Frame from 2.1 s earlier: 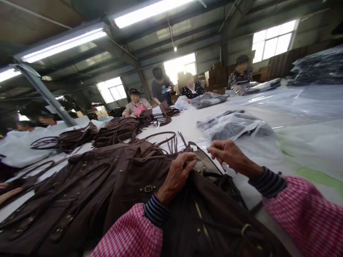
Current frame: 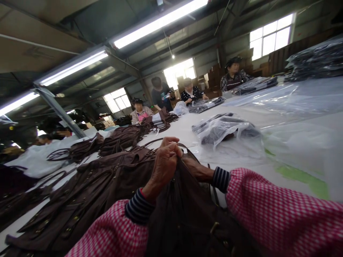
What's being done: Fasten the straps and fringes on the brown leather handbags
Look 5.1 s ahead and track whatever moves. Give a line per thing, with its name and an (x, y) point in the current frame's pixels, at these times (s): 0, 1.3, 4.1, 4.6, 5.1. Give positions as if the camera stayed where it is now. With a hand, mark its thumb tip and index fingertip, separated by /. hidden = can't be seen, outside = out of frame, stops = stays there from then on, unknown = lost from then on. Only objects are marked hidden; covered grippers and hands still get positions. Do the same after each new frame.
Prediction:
brown leather handbag: (190, 218) (194, 190) (179, 209) (174, 214) (170, 219)
left hand: (176, 159)/(182, 160) (177, 143)/(178, 142) (230, 222)/(228, 196) unknown

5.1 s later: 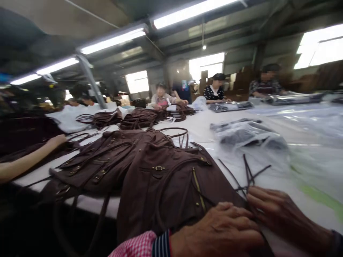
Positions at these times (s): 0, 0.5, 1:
brown leather handbag: (180, 193) (180, 187) (182, 181)
left hand: outside/(262, 249) (253, 248)/(265, 238) (254, 242)/(264, 242)

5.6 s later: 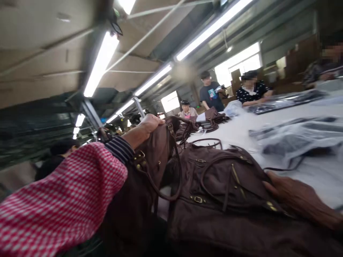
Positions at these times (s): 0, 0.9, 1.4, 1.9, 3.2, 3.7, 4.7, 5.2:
brown leather handbag: (142, 178) (196, 194) (199, 182) (217, 200) (228, 193) (230, 187) (221, 177) (224, 189)
left hand: (168, 122)/(163, 127) (164, 170)/(162, 175) (162, 146)/(161, 147) (180, 171)/(176, 175) (255, 164)/(258, 164) (248, 137)/(242, 141) (226, 125)/(230, 134) (224, 130)/(223, 135)
right hand: (270, 184)/(265, 181) (250, 173)/(248, 165) (248, 146)/(241, 138) (257, 171)/(252, 163) unknown

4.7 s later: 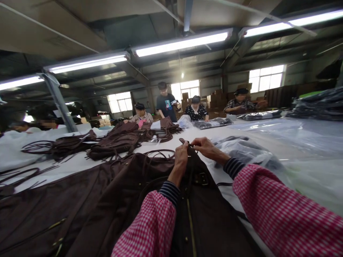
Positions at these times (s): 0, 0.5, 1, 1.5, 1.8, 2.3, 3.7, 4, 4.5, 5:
brown leather handbag: (180, 211) (185, 235) (194, 238) (194, 251) outside outside outside (185, 253) outside outside
left hand: (187, 140)/(190, 149) (183, 145)/(182, 151) unknown
right hand: (194, 148)/(191, 148) (230, 177)/(226, 183) outside (270, 252)/outside (237, 186)/(233, 181) (213, 205)/(211, 198) (201, 192)/(198, 186) (198, 188)/(195, 182) (198, 189)/(196, 186) (207, 216)/(210, 218)

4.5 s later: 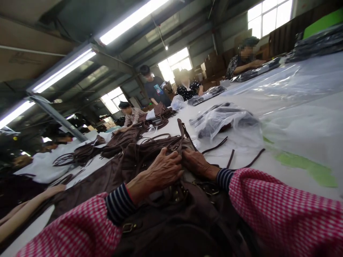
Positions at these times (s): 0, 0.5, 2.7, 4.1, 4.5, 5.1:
brown leather handbag: (166, 207) (168, 205) (165, 193) (168, 190) (166, 200) (168, 186)
left hand: (184, 172)/(178, 173) (178, 169)/(175, 171) (175, 170)/(174, 172) (172, 167)/(174, 170) (174, 166)/(175, 171) (170, 159)/(171, 162)
right hand: (183, 159)/(183, 158) (188, 175)/(189, 176) (275, 166)/(280, 170) (175, 160)/(178, 163) (181, 176)/(180, 176) (177, 156)/(176, 157)

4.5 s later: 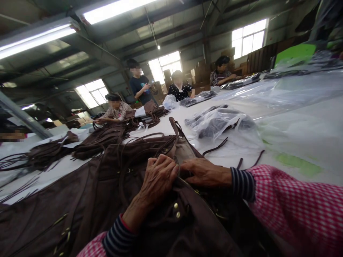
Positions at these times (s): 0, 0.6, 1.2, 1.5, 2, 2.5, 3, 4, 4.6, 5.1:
brown leather handbag: (169, 211) (168, 193) (164, 179) (166, 181) (166, 191) (167, 196) (167, 198) (166, 187) stops
bundled brown shoulder strap: hidden hidden hidden hidden hidden (238, 141) (241, 159) (229, 156) stops
left hand: (178, 167)/(177, 173) (172, 160)/(173, 163) (168, 154)/(175, 152) (171, 157)/(179, 155) (176, 154)/(176, 156) stops
right hand: (185, 179)/(184, 179) (177, 156)/(175, 158) (178, 156)/(177, 152) (182, 159)/(176, 156) (230, 131)/(229, 131) (247, 132)/(258, 135) (253, 139)/(242, 135) (248, 154)/(238, 150) (277, 146)/(281, 149) (269, 148)/(282, 152)

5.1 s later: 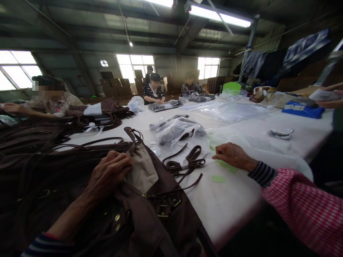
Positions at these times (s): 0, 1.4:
right hand: (213, 156)/(221, 158) (228, 172)/(228, 175)

